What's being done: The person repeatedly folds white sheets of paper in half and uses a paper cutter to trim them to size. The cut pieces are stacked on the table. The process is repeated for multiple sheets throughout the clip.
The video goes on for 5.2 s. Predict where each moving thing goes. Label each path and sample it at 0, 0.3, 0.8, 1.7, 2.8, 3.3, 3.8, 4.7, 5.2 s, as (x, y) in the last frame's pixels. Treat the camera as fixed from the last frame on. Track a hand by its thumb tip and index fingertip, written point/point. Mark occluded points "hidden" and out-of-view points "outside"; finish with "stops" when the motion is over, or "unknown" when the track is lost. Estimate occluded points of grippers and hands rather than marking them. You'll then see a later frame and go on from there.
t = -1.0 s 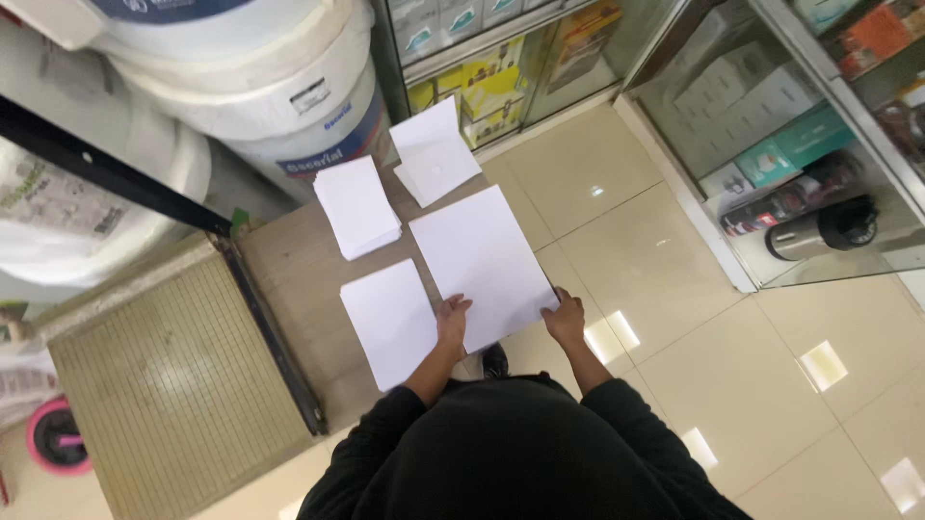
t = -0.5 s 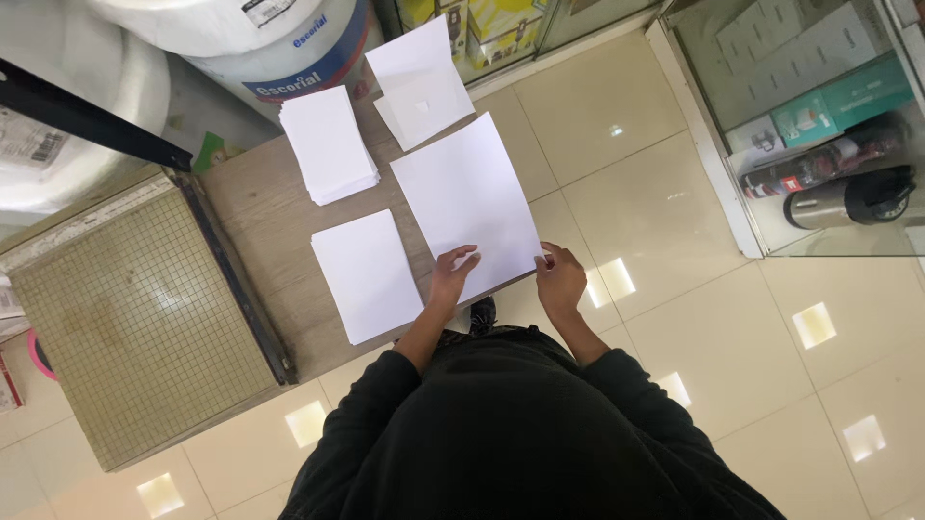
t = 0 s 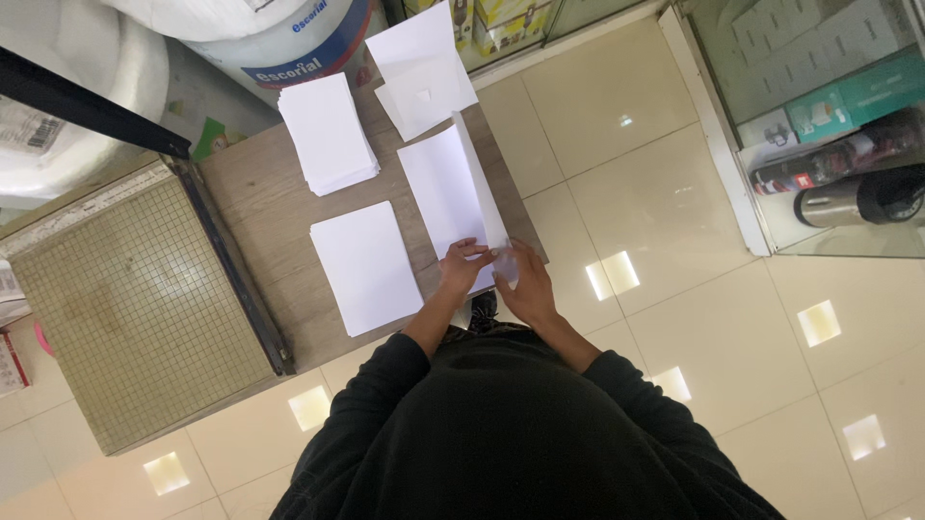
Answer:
large white paper sheets: (455, 199) (450, 200) (451, 203) (454, 204) (468, 215) (336, 228) (190, 247) (99, 295) (178, 259)
left hand: (498, 251)/(486, 248) (500, 258)/(489, 251) (503, 254)/(491, 246) (502, 255)/(492, 248) (466, 258)/(461, 242) (294, 287)/(288, 271) (192, 305)/(198, 300) (85, 350)/(102, 346) (136, 308)/(156, 309)
right hand: (498, 270)/(506, 240) (488, 233)/(496, 202) (492, 233)/(497, 203) (494, 237)/(504, 208) (525, 225)/(524, 210) (413, 226)/(411, 214) (273, 252)/(284, 230) (248, 278)/(254, 267) (273, 261)/(281, 241)

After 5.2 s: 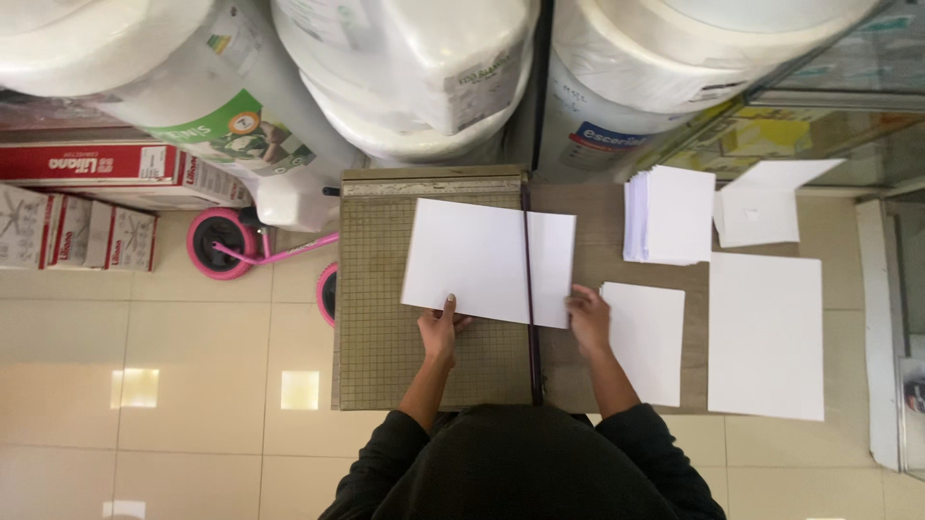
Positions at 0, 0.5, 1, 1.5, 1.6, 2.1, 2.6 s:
large white paper sheets: (488, 264) (533, 251) (551, 248) (546, 250) (544, 248) (536, 250) (534, 249)
left hand: (449, 295)/(450, 300) (464, 286)/(455, 254) (488, 290)/(480, 242) (479, 289)/(476, 242) (476, 288)/(474, 242) (469, 291)/(464, 244) (467, 291)/(461, 241)
right hand: (567, 303)/(573, 286) (617, 280)/(617, 265) (635, 278)/(636, 264) (629, 277)/(630, 264) (626, 276)/(628, 263) (620, 276)/(622, 262) (617, 277)/(619, 262)

